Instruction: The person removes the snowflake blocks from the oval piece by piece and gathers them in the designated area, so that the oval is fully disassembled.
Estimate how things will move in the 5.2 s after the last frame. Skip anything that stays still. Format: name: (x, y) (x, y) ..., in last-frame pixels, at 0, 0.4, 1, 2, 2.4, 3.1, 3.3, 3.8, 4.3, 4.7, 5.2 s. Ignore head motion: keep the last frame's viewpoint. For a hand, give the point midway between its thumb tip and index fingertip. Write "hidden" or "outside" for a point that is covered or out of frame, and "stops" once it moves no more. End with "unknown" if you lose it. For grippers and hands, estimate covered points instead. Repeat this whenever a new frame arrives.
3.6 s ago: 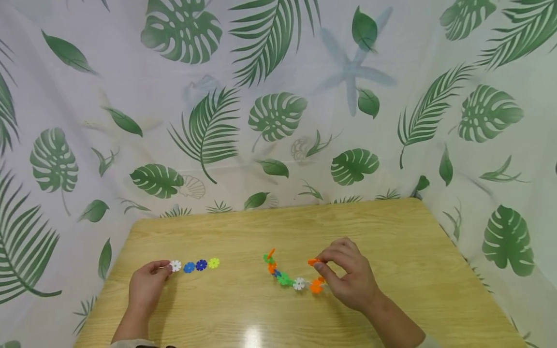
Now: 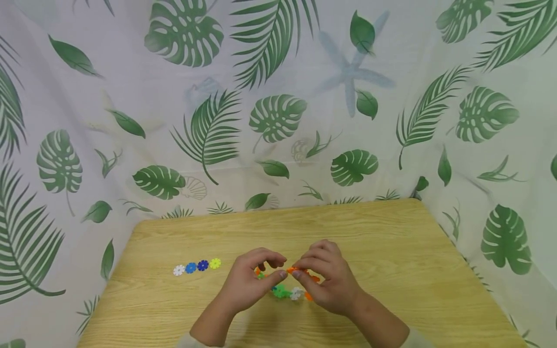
orange snowflake block: (292, 269) (290, 269) (287, 268) (279, 268) (252, 251) (240, 256) (235, 258) (226, 266) (222, 274) (218, 275) (216, 273)
orange snowflake block: hidden hidden (296, 275) (292, 275) (301, 271) stops

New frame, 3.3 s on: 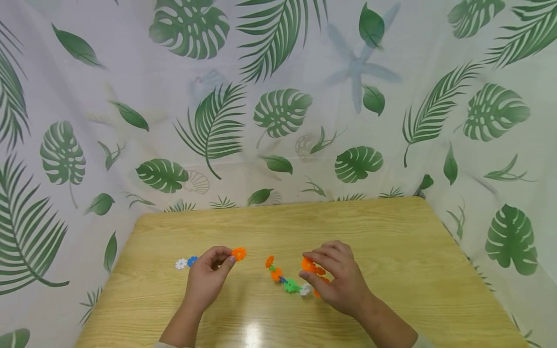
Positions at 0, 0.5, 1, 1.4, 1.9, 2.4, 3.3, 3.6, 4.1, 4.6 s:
orange snowflake block: (238, 254) (229, 262) (225, 270) (220, 271) stops
orange snowflake block: (308, 265) (308, 265) (308, 264) (307, 264) (307, 265) (308, 266) (303, 268) (299, 271) (295, 276) (292, 276)
left hand: (247, 249) (238, 254) (234, 259) (229, 260) (227, 259) (227, 259) (273, 259) (291, 263) (300, 267) (297, 266)
right hand: (308, 258) (309, 259) (308, 259) (308, 259) (308, 260) (307, 260) (303, 262) (300, 266) (297, 270) (305, 275)

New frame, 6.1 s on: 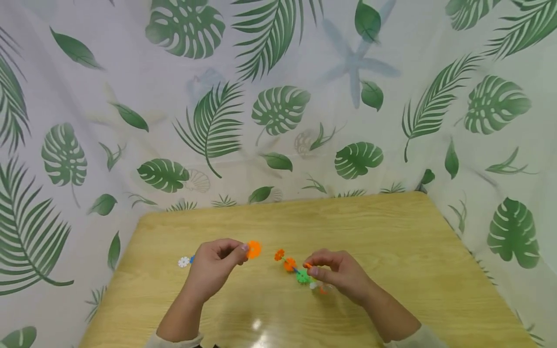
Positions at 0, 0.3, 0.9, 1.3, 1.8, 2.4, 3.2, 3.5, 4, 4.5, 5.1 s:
multicolored snowflake block chain: (302, 276) (304, 279) (305, 282) (305, 284) (305, 286) (305, 288) (307, 291) (307, 292) (308, 293) (308, 295) (307, 298)
orange snowflake block: (253, 249) (241, 255) (219, 264) (209, 268) stops
orange snowflake block: (307, 265) (310, 264) (310, 266) (310, 267) (309, 269) (308, 269) (309, 271) (308, 272) (306, 274) (304, 275) (297, 279)
left hand: (259, 244) (249, 250) (228, 257) (221, 261) (218, 264) (219, 263) (217, 263) (217, 262) (239, 254) (265, 254) (298, 270)
right hand: (312, 261) (316, 261) (315, 262) (317, 262) (317, 264) (316, 265) (316, 265) (315, 265) (313, 267) (311, 268) (305, 274)

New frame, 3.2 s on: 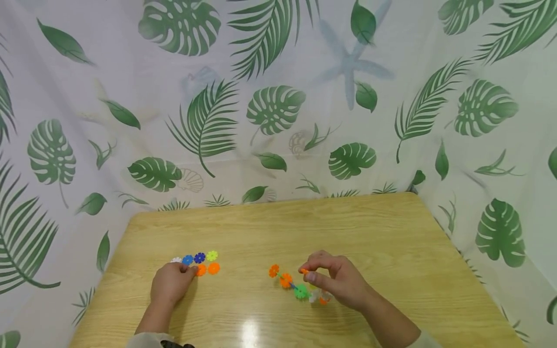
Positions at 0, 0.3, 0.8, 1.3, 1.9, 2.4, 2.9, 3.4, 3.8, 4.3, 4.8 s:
multicolored snowflake block chain: (301, 291) (301, 292) (303, 293) (302, 296) (301, 298) (299, 302) (288, 293) (289, 295) (294, 298) (296, 294) (297, 294)
orange snowflake block: (304, 271) (302, 272) (300, 274) (299, 275) (292, 280) (289, 283) (287, 277) (283, 275) (276, 265) (244, 255) (224, 264)
yellow snowflake block: hidden hidden hidden hidden hidden hidden (293, 283) (290, 281) (292, 276) (300, 272) (300, 271)
left hand: (210, 264) (210, 263) (232, 254) (259, 254) (292, 270) (297, 277) (291, 268) (287, 266) (279, 256) (251, 250) (233, 257)
right hand: (310, 265) (309, 266) (307, 267) (305, 269) (300, 275) (296, 279) (297, 276) (294, 274) (297, 270) (304, 267) (303, 266)

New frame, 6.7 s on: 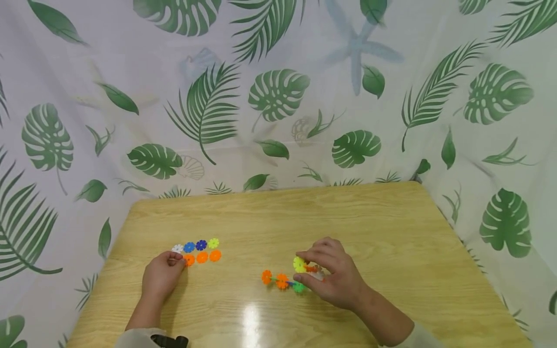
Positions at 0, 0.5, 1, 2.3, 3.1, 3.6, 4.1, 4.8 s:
multicolored snowflake block chain: (298, 286) (298, 288) (301, 289) (298, 293) (298, 291) (300, 289) (300, 286) (308, 280)
yellow snowflake block: (299, 264) (298, 265) (297, 265) (289, 271) (287, 270) (287, 269) (285, 269) (254, 252)
left hand: (200, 253) (201, 254) (217, 247) (291, 263) (292, 263) (292, 262) (290, 261) (262, 246)
right hand: (303, 260) (302, 260) (301, 261) (293, 266) (298, 266) (300, 266) (300, 268) (308, 260)

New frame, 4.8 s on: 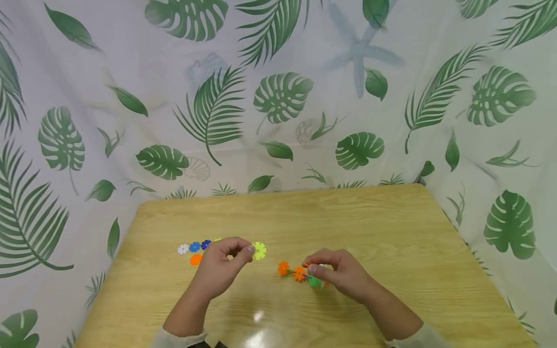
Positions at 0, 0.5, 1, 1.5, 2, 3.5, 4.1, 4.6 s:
yellow snowflake block: (259, 250) (247, 252) (230, 258) (211, 258) (196, 261) (183, 261) (183, 261) hidden
left hand: (266, 245) (254, 248) (239, 254) (222, 254) (207, 255) (192, 258) (194, 258) (228, 251)

